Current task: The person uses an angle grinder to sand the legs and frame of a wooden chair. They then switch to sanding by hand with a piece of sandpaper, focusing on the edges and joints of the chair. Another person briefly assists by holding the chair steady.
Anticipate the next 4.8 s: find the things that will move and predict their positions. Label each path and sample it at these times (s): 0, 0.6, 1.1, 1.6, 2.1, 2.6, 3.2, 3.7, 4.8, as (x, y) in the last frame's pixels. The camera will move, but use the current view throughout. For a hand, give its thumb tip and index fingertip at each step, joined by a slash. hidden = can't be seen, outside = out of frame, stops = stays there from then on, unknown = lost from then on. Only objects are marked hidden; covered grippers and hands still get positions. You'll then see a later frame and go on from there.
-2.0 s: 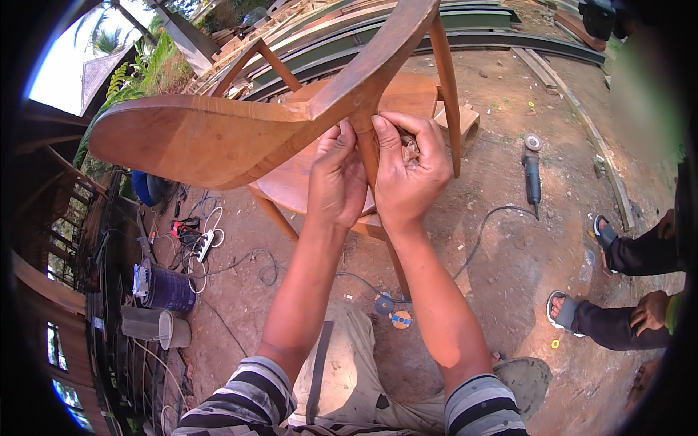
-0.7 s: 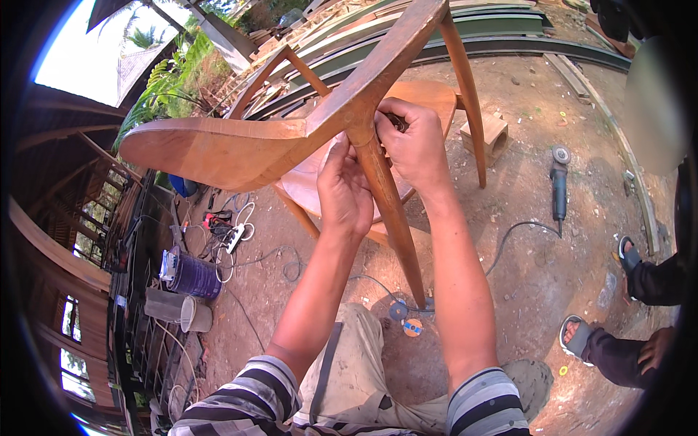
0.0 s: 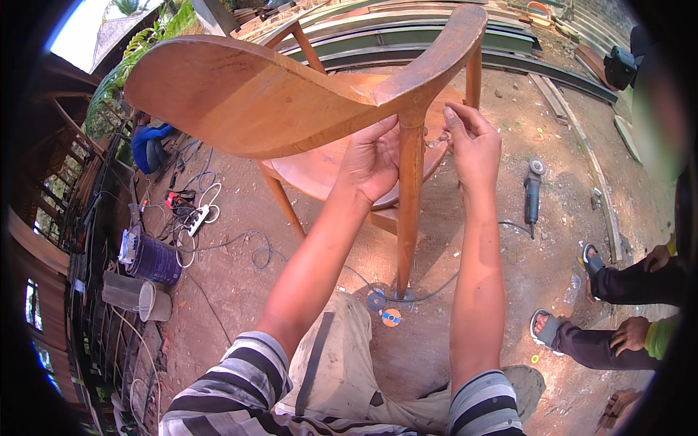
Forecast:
left hand: (388, 109)/(411, 105) (402, 109)/(408, 105) (369, 124)/(370, 114) (415, 132)/(406, 127) (393, 116)/(426, 118) (400, 132)/(404, 112) (394, 171)/(386, 143) (468, 78)/(453, 35) (476, 40)/(459, 50)
right hand: (443, 111)/(442, 107) (429, 160)/(439, 134) (417, 165)/(408, 157) (415, 170)/(409, 160) (414, 168)/(426, 150) (407, 170)/(412, 158) (399, 170)/(405, 161) (396, 191)/(399, 179) (514, 264)/(512, 256)

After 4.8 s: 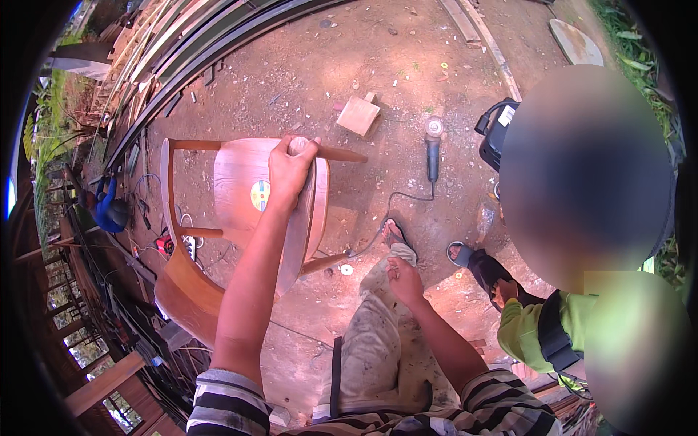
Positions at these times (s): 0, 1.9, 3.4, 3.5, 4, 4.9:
left hand: (316, 142)/(307, 147) (316, 149)/(317, 153) (308, 165)/(313, 167) (312, 169)/(313, 168) (303, 170)/(308, 176) (260, 179)/(270, 180)
right hand: (390, 268)/(391, 258) (361, 293)/(360, 286) (329, 155)/(318, 155) (330, 149)/(321, 149) outside (417, 36)/(414, 36)

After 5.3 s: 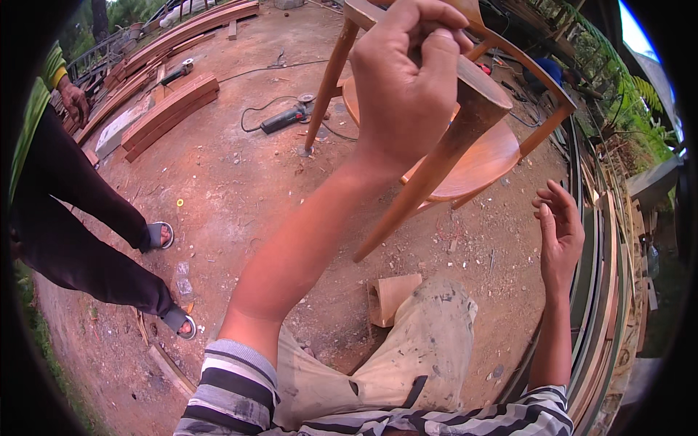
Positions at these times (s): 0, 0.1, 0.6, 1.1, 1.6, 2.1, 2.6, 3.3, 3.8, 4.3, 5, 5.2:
left hand: (447, 46)/(457, 38) (414, 95)/(416, 72) (472, 145)/(470, 124) (470, 144)/(475, 128) (481, 144)/(480, 134) (481, 139)/(476, 135) (460, 124)/(465, 125) (468, 122)/(472, 129) (472, 147)/(471, 134) (474, 141)/(473, 137) (469, 140)/(458, 125) (468, 131)/(455, 128)
right hand: (542, 213)/(547, 191) (538, 171)/(544, 137) (544, 100)/(501, 68) (548, 111)/(507, 65) (546, 121)/(529, 69) (550, 111)/(503, 72) (524, 102)/(482, 68) (541, 99)/(494, 54) (534, 104)/(490, 63) (537, 106)/(494, 67) (550, 127)/(504, 68) (548, 127)/(501, 72)

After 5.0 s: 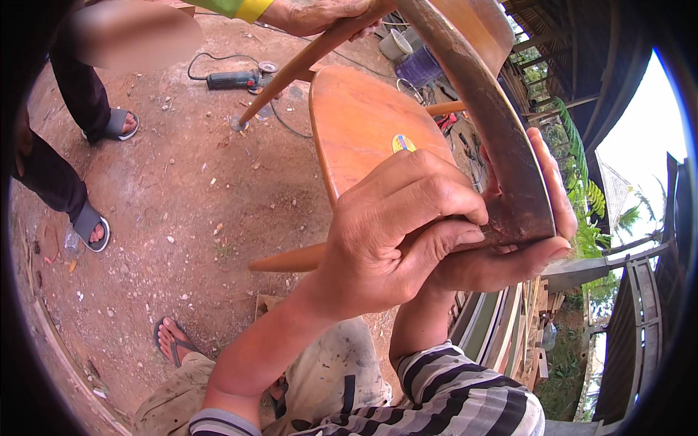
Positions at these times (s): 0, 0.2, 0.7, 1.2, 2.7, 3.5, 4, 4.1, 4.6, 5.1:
crumpled brown strip of sandpaper: hidden hidden hidden hidden hidden hidden (468, 176) (469, 177) (474, 182) (480, 188)
left hand: (474, 234)/(472, 211) (480, 223)/(466, 211) (486, 230)/(468, 212) (488, 210)/(465, 200) (479, 212)/(470, 188) (486, 166)/(486, 156) (461, 244)/(448, 194) (456, 243)/(443, 195) (471, 237)/(429, 142) (433, 253)/(386, 152)
right hand: (570, 265)/(552, 167) (568, 262)/(550, 172) (566, 253)/(549, 164) (568, 249)/(539, 167) (570, 249)/(545, 166) (576, 256)/(563, 162) (496, 214)/(457, 153) (495, 214)/(459, 156) (463, 170)/(457, 163) (478, 178)/(468, 177)

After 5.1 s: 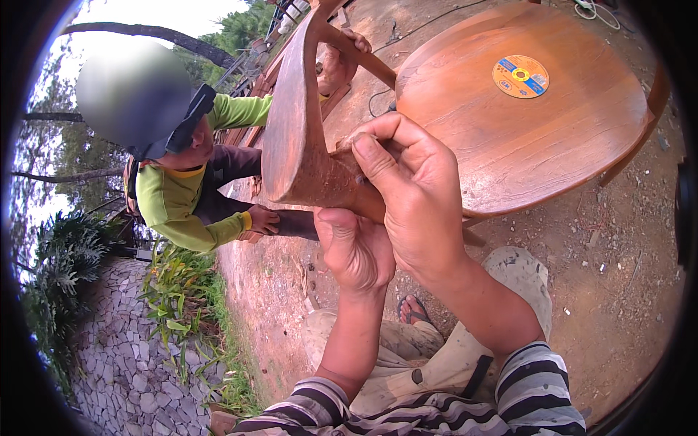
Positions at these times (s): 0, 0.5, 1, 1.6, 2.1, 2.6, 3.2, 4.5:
crumpled brown strip of sandpaper: (347, 146) (345, 147) (337, 142) (355, 169) (347, 223) (336, 242) (329, 244) (356, 217)
left hand: (316, 217)/(331, 161) (322, 216)/(336, 157) (322, 216)/(336, 148) (317, 224)/(347, 155) (311, 233)/(356, 176) (324, 218)/(347, 157) (358, 190)/(319, 200) (331, 165)/(317, 157)
right hand: (352, 135)/(348, 141) (342, 151)/(354, 156) (346, 142)/(349, 161) (358, 177)/(370, 174) (347, 228)/(359, 234) (324, 284)/(330, 285) (354, 290)/(370, 239) (260, 78)/(285, 136)

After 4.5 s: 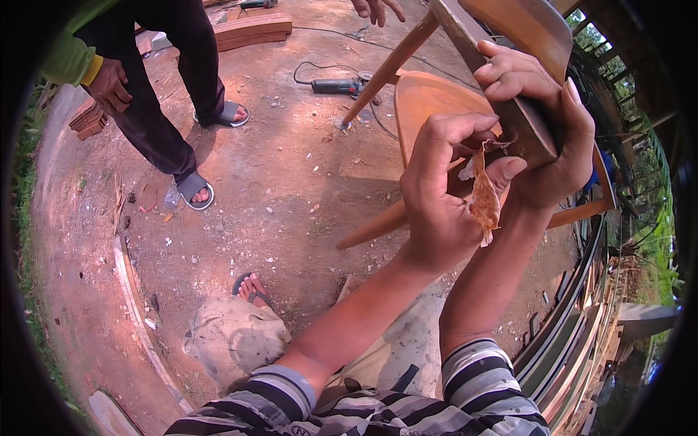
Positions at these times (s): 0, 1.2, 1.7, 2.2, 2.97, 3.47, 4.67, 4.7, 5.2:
crumpled brown strip of sandpaper: (483, 196) (457, 207) (462, 217) (460, 198) (478, 144) (455, 140) hidden hidden (486, 215)
left hand: (509, 149)/(485, 122) (496, 169)/(490, 157) (504, 179)/(495, 163) (503, 158)/(495, 154) (503, 127)/(498, 141) (491, 147)/(488, 150) (483, 148)/(462, 91) (494, 150)/(464, 92) (501, 163)/(482, 127)
right hand: (578, 97)/(496, 85) (591, 115)/(510, 103) (597, 118)/(518, 113) (599, 122)/(520, 118) (597, 123)/(543, 89) (548, 167)/(507, 106) (510, 128)/(497, 125) (515, 130)/(503, 126) (479, 180)/(478, 179)

